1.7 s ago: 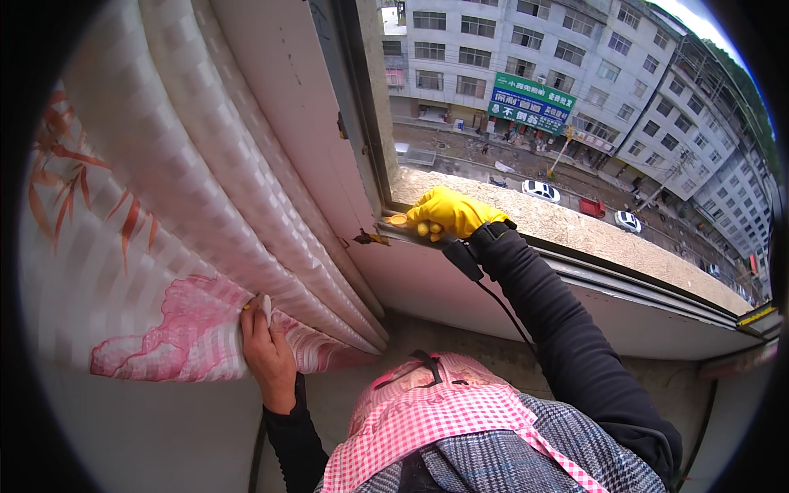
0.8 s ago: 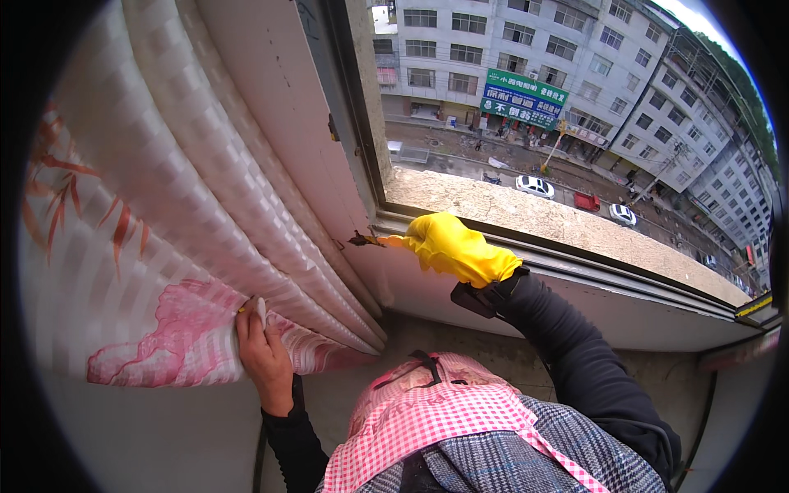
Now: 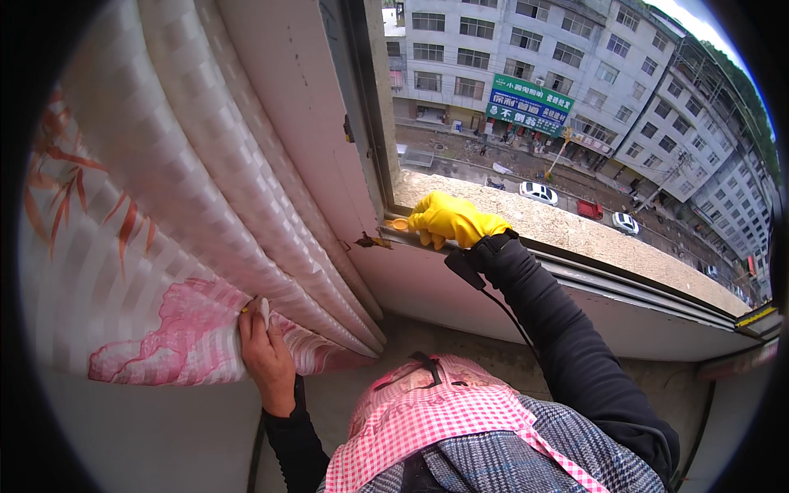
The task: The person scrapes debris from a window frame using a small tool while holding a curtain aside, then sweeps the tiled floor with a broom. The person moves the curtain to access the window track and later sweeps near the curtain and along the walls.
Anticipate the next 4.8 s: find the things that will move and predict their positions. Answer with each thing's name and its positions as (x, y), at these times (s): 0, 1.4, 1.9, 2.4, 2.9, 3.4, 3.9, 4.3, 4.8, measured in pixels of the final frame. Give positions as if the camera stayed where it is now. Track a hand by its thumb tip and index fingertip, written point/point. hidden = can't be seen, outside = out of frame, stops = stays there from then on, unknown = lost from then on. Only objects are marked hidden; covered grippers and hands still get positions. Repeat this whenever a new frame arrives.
small orange scraper: (399, 224) (417, 224) (399, 220) (399, 219) (406, 230) (394, 221) (391, 224) (392, 223) (402, 222)
right hand: (411, 223)/(415, 230) (427, 225)/(432, 234) (409, 217)/(414, 226) (413, 217)/(413, 227) (420, 233)/(423, 241) (403, 248)/(397, 237) (400, 243)/(398, 237) (405, 239)/(404, 233) (413, 221)/(418, 231)

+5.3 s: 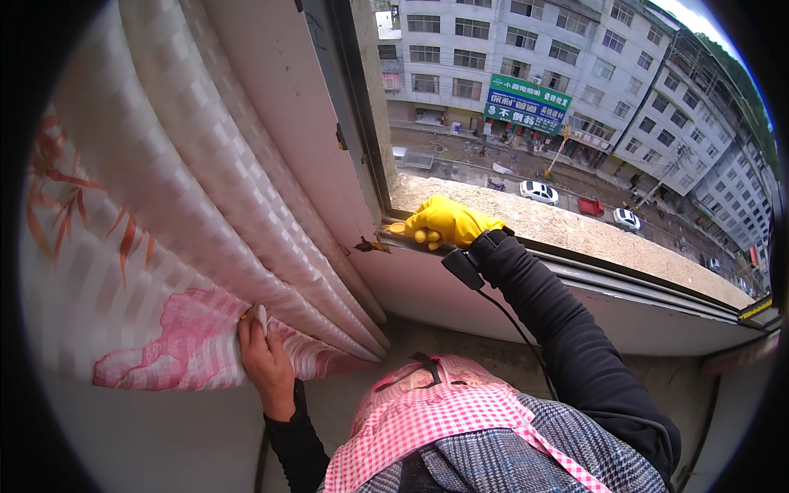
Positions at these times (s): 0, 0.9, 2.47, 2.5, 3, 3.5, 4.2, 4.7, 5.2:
small orange scraper: (398, 228) (401, 238) (401, 215) (401, 215) (403, 214) (409, 221) (399, 214) (400, 212) (400, 221)
right hand: (407, 224)/(411, 235) (422, 246)/(424, 248) (410, 214)/(416, 221) (411, 214)/(416, 221) (419, 211)/(419, 221) (424, 230)/(427, 228) (412, 217)/(418, 225) (413, 218)/(414, 216) (414, 233)/(413, 228)

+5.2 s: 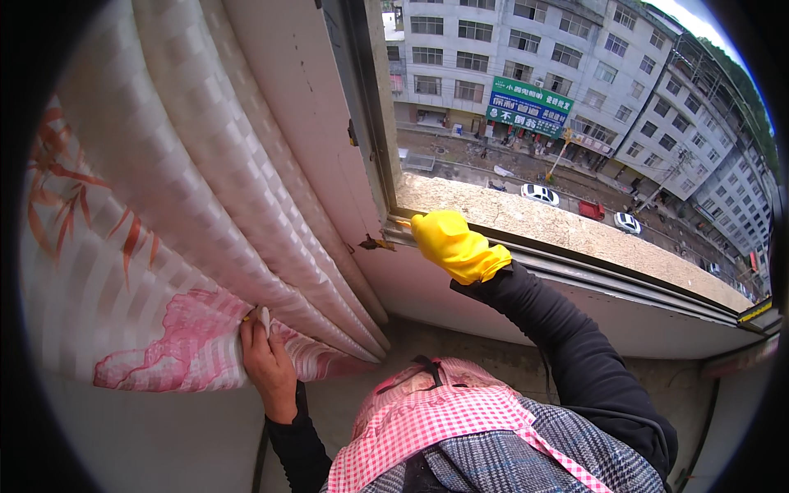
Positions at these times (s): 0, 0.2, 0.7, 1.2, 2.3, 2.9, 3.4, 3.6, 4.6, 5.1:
small orange scraper: (406, 223) (396, 223) (400, 224) (401, 223) (399, 222) (402, 222) (403, 239) (410, 238) (402, 234) (409, 240)
right hand: (419, 235)/(419, 230) (408, 241)/(408, 236) (416, 223)/(419, 232) (414, 220)/(416, 231) (410, 236)/(416, 240) (414, 217)/(417, 226) (421, 249)/(421, 250) (423, 250)/(425, 253) (417, 233)/(416, 241) (419, 247)/(424, 247)

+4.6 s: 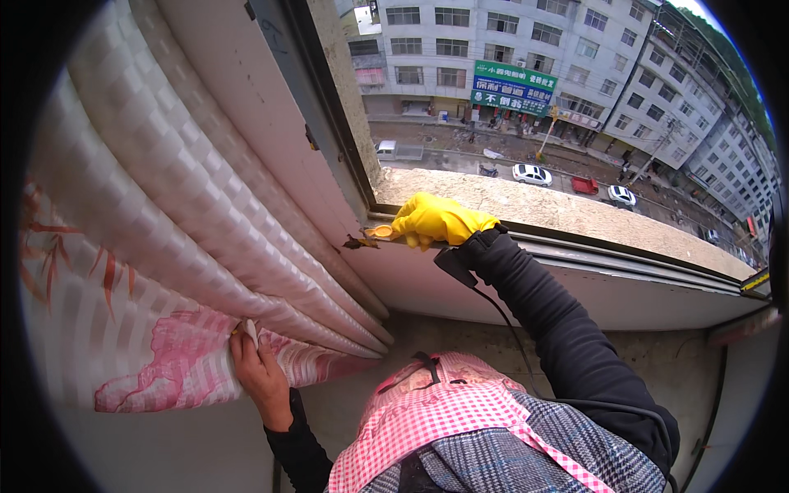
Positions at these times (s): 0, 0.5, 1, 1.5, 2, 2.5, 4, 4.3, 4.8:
small orange scraper: (383, 230) (391, 236) (385, 236) (387, 236) (398, 238) (384, 238) (374, 229) (386, 219) (379, 227)
right hand: (398, 228)/(399, 236) (401, 242)/(407, 241) (408, 244)/(400, 237) (402, 242)/(401, 239) (411, 243)/(422, 247) (400, 241)/(400, 244) (391, 246)/(391, 241) (399, 233)/(400, 229) (393, 236)/(394, 232)

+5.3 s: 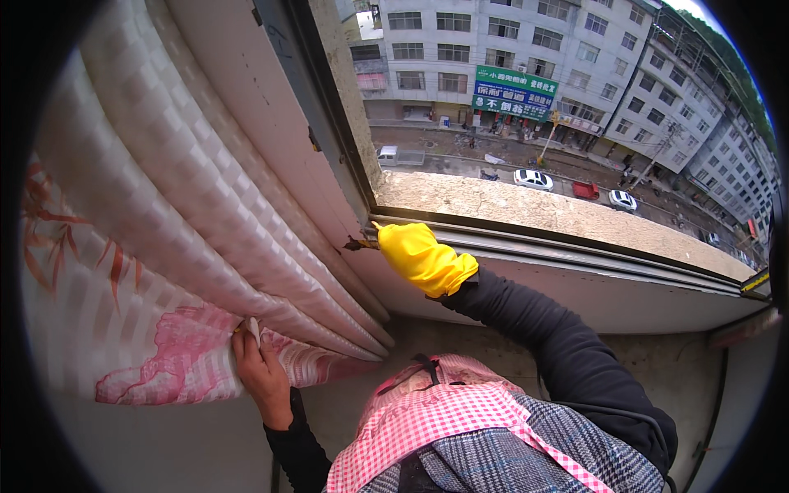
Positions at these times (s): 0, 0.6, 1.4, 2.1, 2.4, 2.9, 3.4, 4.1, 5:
small orange scraper: (376, 226) (409, 227) (397, 226) (431, 241) (450, 231) (450, 231) (427, 246) (413, 235) (385, 233)
white and pink floral curtain: (182, 245) (183, 256) (167, 250) (195, 267) (211, 263) (209, 273) (199, 270) (208, 268) (206, 259)
small white tool: (254, 329) (255, 330) (249, 331) (373, 309) (333, 284) (257, 279) (246, 263) (259, 230) (267, 222)
left hand: (263, 337)/(254, 321) (262, 339)/(253, 321) (262, 336)/(258, 321) (379, 316)/(382, 296) (341, 295)/(340, 271) (265, 281)/(259, 264) (263, 261)/(250, 239) (294, 234)/(254, 218) (307, 227)/(264, 209)
right hand: (383, 244)/(381, 239) (421, 238)/(420, 232) (403, 235)/(411, 235) (431, 254)/(430, 235) (450, 242)/(441, 238) (449, 247)/(447, 224) (439, 256)/(437, 245) (426, 245)/(434, 241) (398, 245)/(403, 241)

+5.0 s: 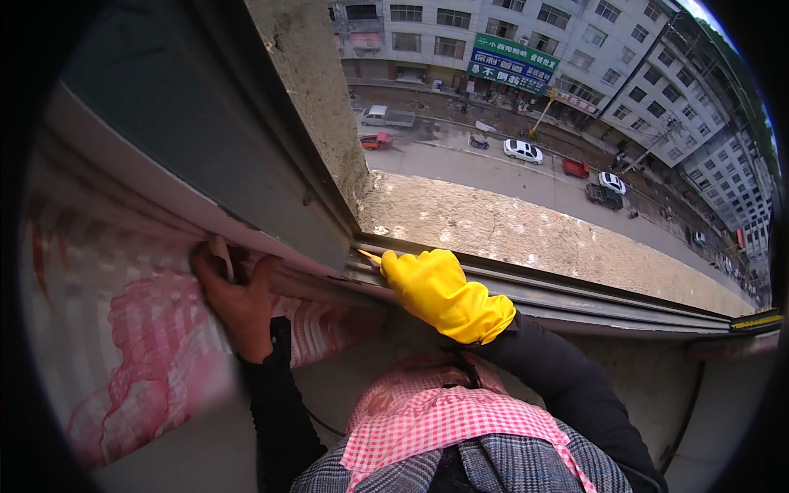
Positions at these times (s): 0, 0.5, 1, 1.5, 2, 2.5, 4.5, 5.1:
small orange scraper: (371, 258) (376, 244) (383, 248) (385, 255) (387, 260) (374, 259) (374, 252) (370, 254)
right hand: (387, 273)/(394, 269) (390, 251)/(397, 249) (398, 264)/(400, 259) (400, 257)/(405, 255) (404, 258)/(404, 262) (390, 254)/(398, 270) (396, 269)/(391, 254) (378, 254)/(375, 246)

